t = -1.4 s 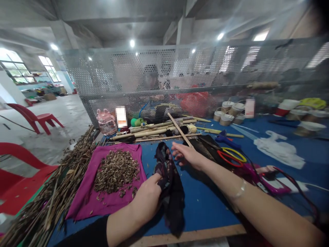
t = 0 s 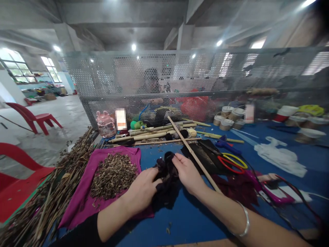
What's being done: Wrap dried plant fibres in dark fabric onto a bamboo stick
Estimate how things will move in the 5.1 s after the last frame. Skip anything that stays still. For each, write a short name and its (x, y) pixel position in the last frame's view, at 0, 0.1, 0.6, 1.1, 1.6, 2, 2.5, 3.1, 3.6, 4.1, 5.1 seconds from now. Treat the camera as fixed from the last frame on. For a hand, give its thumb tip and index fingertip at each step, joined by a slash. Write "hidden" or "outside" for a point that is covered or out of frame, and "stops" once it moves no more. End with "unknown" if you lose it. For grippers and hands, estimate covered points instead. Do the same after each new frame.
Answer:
dark patterned fabric bundle with plant fibres: (167, 178) (167, 177) (165, 182) (161, 187) (162, 186) (160, 192) (164, 195) (175, 200) (166, 212) (175, 188) (160, 189)
left hand: (160, 185)/(166, 182) (160, 184)/(167, 180) (155, 189)/(164, 183) (159, 189)/(170, 183) (154, 186)/(160, 185) (156, 192)/(164, 189) (161, 193)/(163, 195) (166, 194)/(169, 188) (180, 182)/(174, 177) (159, 184)/(158, 179) (168, 202)/(162, 165)
right hand: (170, 157)/(170, 165) (169, 163)/(168, 162) (168, 148)/(166, 156) (161, 176)/(156, 171) (177, 170)/(172, 162) (164, 187)/(161, 192) (163, 225)/(157, 164) (165, 234)/(164, 219) (152, 207)/(150, 195) (167, 177)/(160, 172) (152, 183)/(156, 183)

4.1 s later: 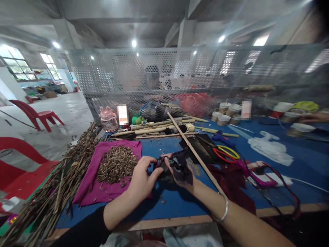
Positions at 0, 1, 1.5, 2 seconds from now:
dark patterned fabric bundle with plant fibres: (172, 172) (160, 172) (165, 184) (155, 195)
left hand: (159, 168)/(157, 164) (166, 181)/(162, 152) (166, 195)/(165, 184) (163, 206)/(169, 184)
right hand: (165, 163)/(160, 160) (153, 168)/(156, 168) (156, 167)/(161, 174) (151, 196)/(161, 193)

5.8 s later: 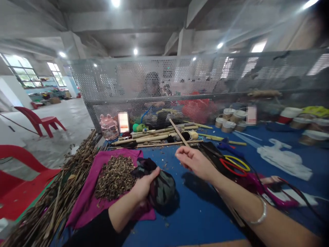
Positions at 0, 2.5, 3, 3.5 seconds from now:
dark patterned fabric bundle with plant fibres: hidden (160, 178) (165, 167) (166, 179)
right hand: (173, 160)/(174, 160) (149, 195)/(142, 186) (158, 172)/(154, 174) (161, 181)/(158, 185)

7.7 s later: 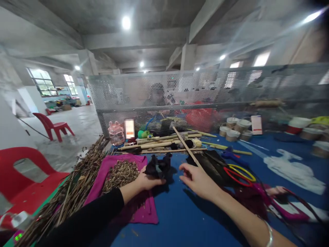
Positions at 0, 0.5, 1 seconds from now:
dark patterned fabric bundle with plant fibres: (159, 169) (159, 171) (168, 181)
left hand: (165, 182)/(163, 177) (169, 185)/(172, 178) (172, 194)/(177, 183)
right hand: (180, 177)/(178, 175) (184, 183)/(177, 182) (170, 172)/(168, 173)

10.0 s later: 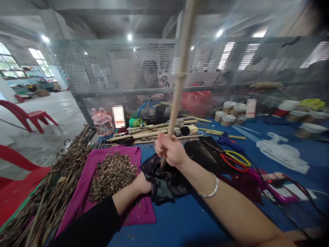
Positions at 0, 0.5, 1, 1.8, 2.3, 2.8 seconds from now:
dark patterned fabric bundle with plant fibres: (163, 180) (164, 180) (165, 181) (163, 181) (164, 182) (176, 173)
long bamboo stick: (180, 78) (220, 84) (199, 84) (237, 99) (172, 83) (79, 126)
left hand: (166, 179)/(169, 166) (165, 179)/(169, 165) (167, 181)/(170, 167) (167, 181)/(169, 175) (167, 181)/(170, 177) (161, 170)/(168, 167)
right hand: (160, 135)/(168, 150) (170, 135)/(175, 153) (168, 135)/(173, 151) (169, 150)/(173, 166) (158, 140)/(167, 151) (127, 170)/(137, 171)

